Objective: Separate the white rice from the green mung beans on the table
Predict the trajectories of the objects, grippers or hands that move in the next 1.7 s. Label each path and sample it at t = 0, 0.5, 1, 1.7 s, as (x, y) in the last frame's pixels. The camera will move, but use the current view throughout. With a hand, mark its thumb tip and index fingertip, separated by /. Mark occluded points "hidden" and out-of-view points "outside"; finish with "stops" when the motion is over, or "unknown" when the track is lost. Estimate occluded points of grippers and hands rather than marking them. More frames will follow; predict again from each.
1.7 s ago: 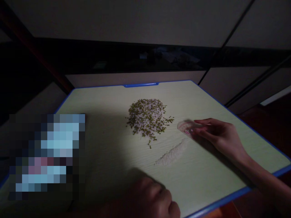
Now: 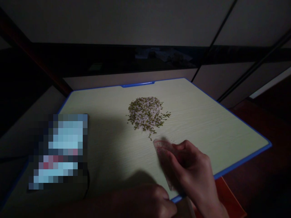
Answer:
clear pink plastic protractor: (166, 155) (172, 154) (184, 155) (196, 158)
right hand: (167, 152)/(172, 158) (176, 144)/(179, 149) (188, 146)/(193, 153) (200, 151)/(205, 154)

